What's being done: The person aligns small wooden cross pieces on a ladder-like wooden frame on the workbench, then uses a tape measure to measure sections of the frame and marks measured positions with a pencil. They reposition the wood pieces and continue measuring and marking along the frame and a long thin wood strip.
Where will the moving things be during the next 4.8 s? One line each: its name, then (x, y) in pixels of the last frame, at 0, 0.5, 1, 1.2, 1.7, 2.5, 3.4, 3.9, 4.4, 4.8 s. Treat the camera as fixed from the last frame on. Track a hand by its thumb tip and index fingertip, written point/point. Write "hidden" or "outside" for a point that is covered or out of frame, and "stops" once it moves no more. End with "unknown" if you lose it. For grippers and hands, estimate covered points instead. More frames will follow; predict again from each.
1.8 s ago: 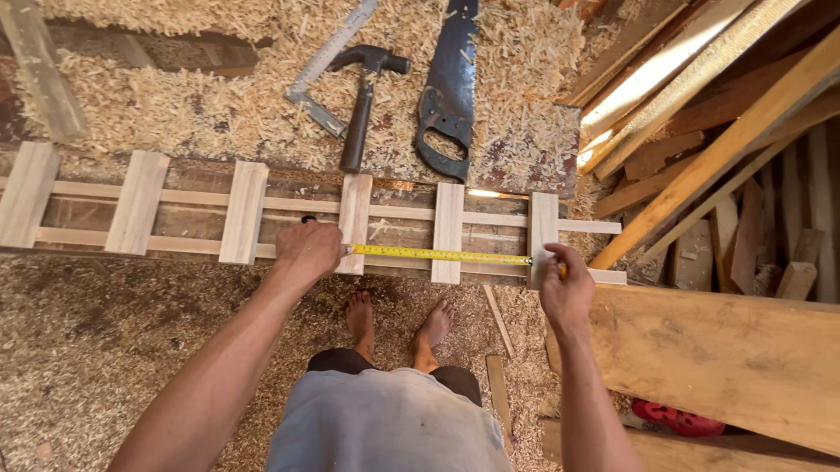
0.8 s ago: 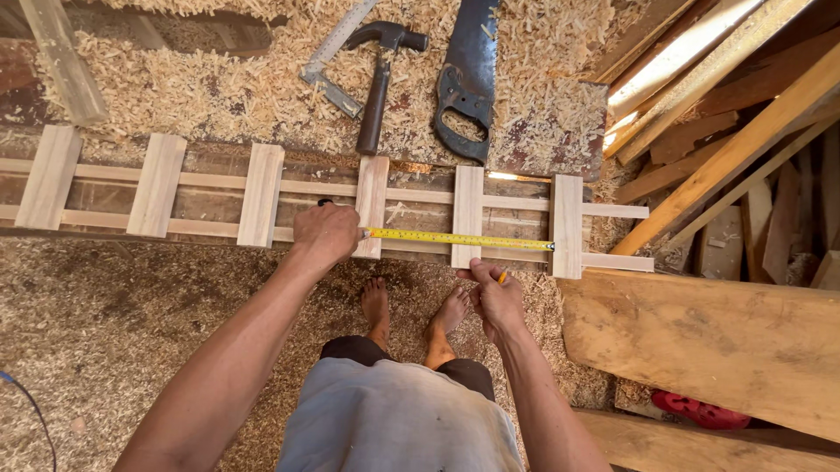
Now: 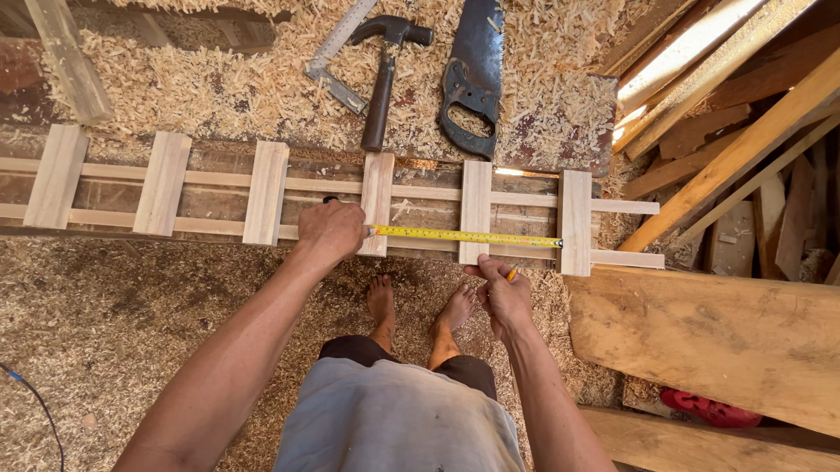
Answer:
yellow tape measure: (357, 231) (342, 229) (261, 228) (253, 229) (270, 224) (274, 223) (188, 219) (197, 218) (206, 222) (204, 222)
orange pencil: (511, 275) (512, 282) (463, 264) (455, 260) (462, 260) (460, 260) (383, 257) (385, 252) (322, 260) (340, 266)
short wooden cross piece: (265, 193) (265, 193) (265, 193) (265, 193) (265, 193) (265, 193) (265, 193) (265, 193) (268, 197) (281, 198)
left hand: (362, 230)/(345, 239) (356, 227)/(346, 233) (280, 227)/(275, 235) (276, 229)/(263, 232) (292, 231)/(268, 234) (293, 226)/(269, 234) (208, 222)/(189, 233) (221, 224)/(194, 231) stops
right hand: (484, 257)/(478, 264) (482, 266)/(481, 282) (445, 236)/(434, 251) (435, 240)/(431, 251) (436, 236)/(438, 243) (436, 236)/(437, 248) (358, 239)/(358, 250) (361, 232)/(362, 243) (296, 247)/(297, 261) (313, 250)/(313, 252)

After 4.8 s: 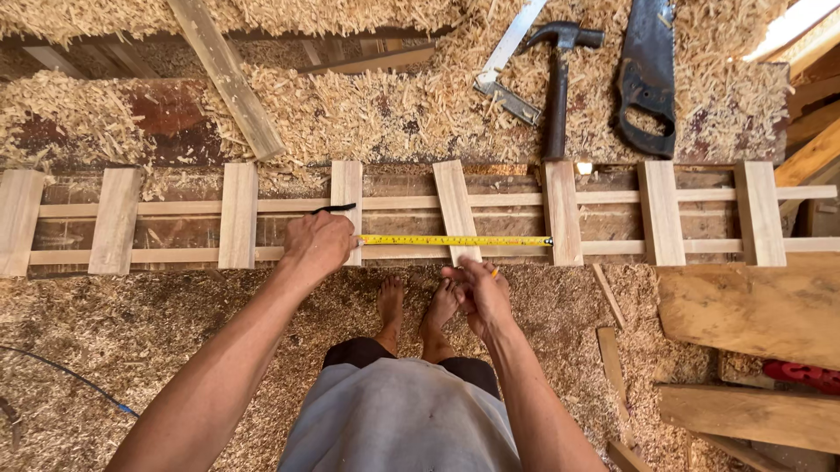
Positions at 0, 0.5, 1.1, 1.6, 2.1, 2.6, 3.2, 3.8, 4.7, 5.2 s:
yellow tape measure: (341, 241) (343, 240) (344, 241) (330, 245) (272, 252) (330, 240) (465, 235) stops
orange pencil: (495, 273) (489, 275) (489, 275) (475, 275) (431, 239) (517, 264) (693, 269) (681, 262) (664, 276) (656, 276)
left hand: (354, 241)/(334, 251) (357, 242)/(334, 251) (357, 243)/(339, 249) (348, 243)/(338, 251) (297, 243)/(291, 251) (353, 239)/(348, 239) (478, 230)/(466, 237) (478, 227)/(473, 228) (489, 234)/(479, 242) (488, 236)/(475, 246)
right hand: (465, 259)/(463, 261) (467, 253)/(468, 268) (467, 253)/(468, 265) (445, 264)/(442, 277) (411, 219)/(405, 229) (505, 238)/(494, 248) (671, 244)/(661, 255) (658, 240)/(652, 244) (647, 253)/(633, 268) (629, 257)/(628, 264)

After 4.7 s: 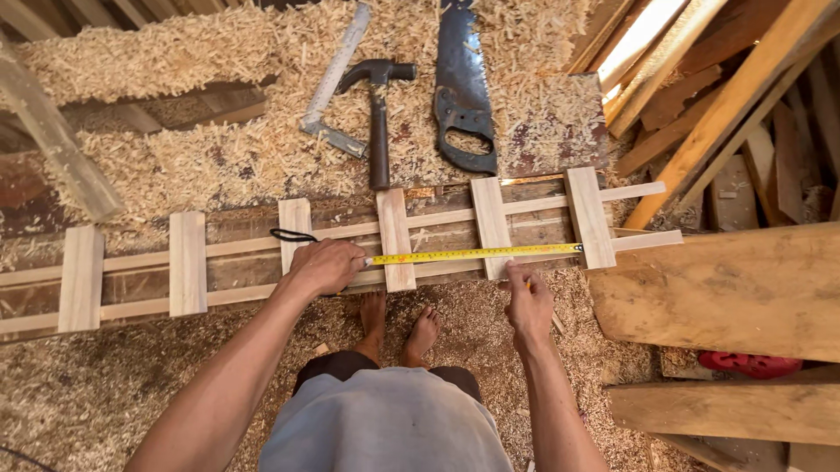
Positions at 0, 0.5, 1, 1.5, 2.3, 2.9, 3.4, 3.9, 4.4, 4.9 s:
yellow tape measure: (348, 265) (347, 264) (347, 263) (347, 265) (260, 276) (250, 283) (251, 284) (251, 285) (252, 284) (183, 286)
orange pencil: (532, 287) (526, 287) (519, 288) (521, 287) (453, 296) (450, 289) (451, 286) (445, 289) (439, 289) (386, 299)
left hand: (362, 265)/(355, 272) (365, 266)/(354, 276) (364, 265)/(354, 276) (363, 265)/(355, 276) (280, 268)/(269, 286) (274, 276)/(261, 291) (274, 276)/(261, 292) (275, 276)/(261, 291) (277, 277)/(264, 293) (208, 275)/(199, 290)
right hand: (512, 266)/(506, 282) (499, 271)/(502, 278) (493, 271)/(497, 277) (496, 270)/(501, 280) (429, 285)/(429, 292) (422, 273)/(424, 287) (422, 274)/(421, 285) (417, 278)/(415, 285) (413, 276)/(411, 280) (358, 287)/(365, 297)

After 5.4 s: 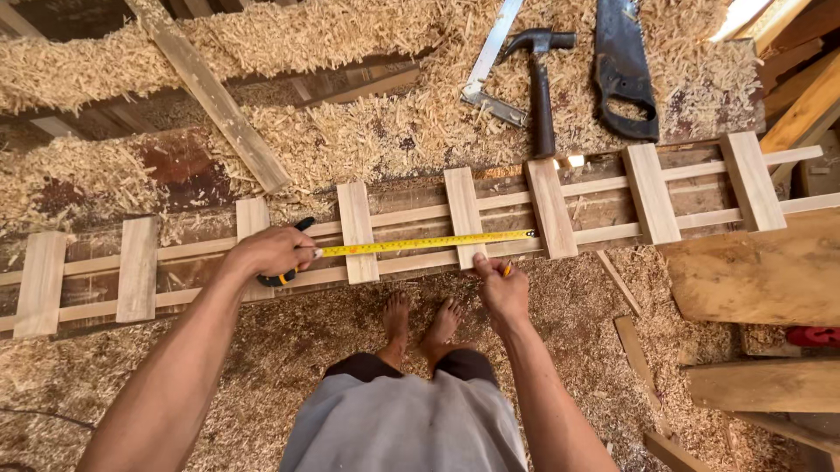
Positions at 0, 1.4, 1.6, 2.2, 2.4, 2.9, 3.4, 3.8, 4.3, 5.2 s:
yellow tape measure: (286, 264) (302, 265) (296, 268) (214, 273) (214, 272) (225, 278) (227, 277) (226, 278) (227, 278) (172, 280)
orange pencil: (507, 269) (494, 274) (488, 275) (418, 280) (421, 283) (422, 285) (414, 286) (416, 287) (415, 286) (342, 290)
left hand: (311, 260)/(299, 273) (325, 259)/(316, 271) (320, 260)/(311, 274) (241, 265)/(231, 280) (245, 266)/(233, 281) (251, 269)/(239, 286) (253, 268)/(240, 283) (253, 267)/(241, 282) (255, 267)/(243, 282) (203, 268)/(196, 282)
right hand: (480, 258)/(474, 271) (468, 257)/(464, 268) (464, 260)/(461, 277) (386, 266)/(390, 289) (392, 266)/(389, 287) (397, 271)/(391, 281) (390, 272)/(382, 287) (391, 271)/(384, 285) (390, 271)/(384, 283) (310, 280)/(319, 285)

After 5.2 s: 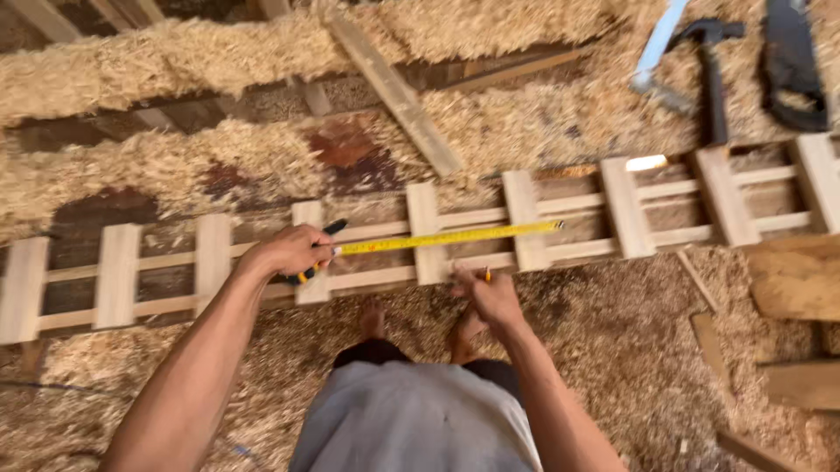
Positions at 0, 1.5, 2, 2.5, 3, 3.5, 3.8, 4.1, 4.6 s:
yellow tape measure: (306, 264) (285, 271) (283, 271) (207, 288) (194, 285) (202, 284) stops
orange pencil: (487, 275) (474, 286) (472, 287) (395, 293) (383, 298) (378, 297) (382, 300) (383, 299) (394, 296)
short wooden cross piece: (310, 252) (310, 252) (310, 252) (310, 252) (318, 256) (318, 256) (319, 255) (321, 254) (329, 254)
left hand: (334, 253)/(326, 267) (312, 264)/(302, 277) (311, 263)/(302, 277) (234, 277)/(225, 290) (220, 278)/(212, 291) (229, 277)/(221, 288) stops
right hand: (458, 264)/(458, 271) (446, 268)/(447, 282) (444, 269)/(443, 281) (363, 287)/(370, 304) (356, 285)/(353, 298) (354, 286)/(351, 297) (357, 287)/(355, 296) (360, 288)/(355, 293) (367, 285)/(364, 293)

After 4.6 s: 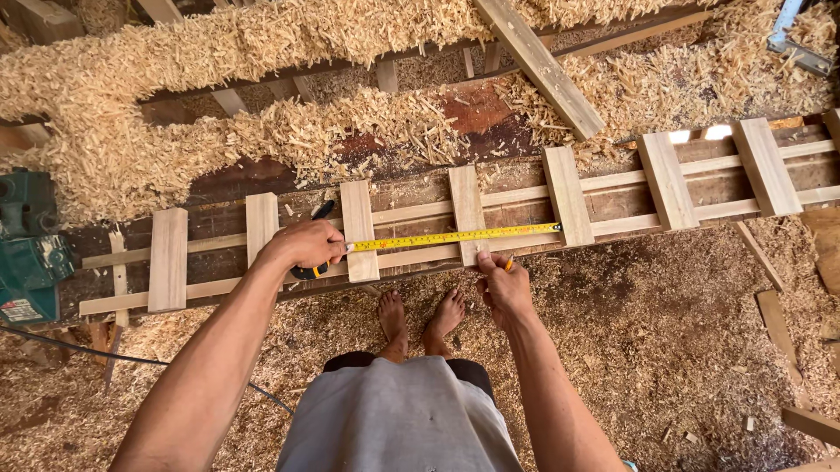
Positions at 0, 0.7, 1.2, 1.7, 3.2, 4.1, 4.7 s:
yellow tape measure: (315, 258) (276, 264) (242, 268) (233, 277) (237, 278) (172, 272) (161, 282)
orange pencil: (509, 264) (464, 274) (419, 276) (423, 279) (428, 275) (352, 287) (351, 285)
short wooden cross piece: (360, 231) (360, 231) (368, 234) (377, 233) (383, 230) (401, 229) (401, 229)
left hand: (343, 251)/(333, 265) (300, 253)/(294, 265) (269, 259)/(262, 272) (262, 269)/(251, 279) (265, 269)/(257, 281) (197, 267)/(189, 276) (192, 273)/(182, 284)
right hand: (482, 253)/(477, 263) (429, 269)/(433, 286) (394, 264)/(389, 276) (399, 266)/(393, 276) (404, 266)/(400, 275) (325, 278)/(322, 290) (323, 275)/(320, 285)

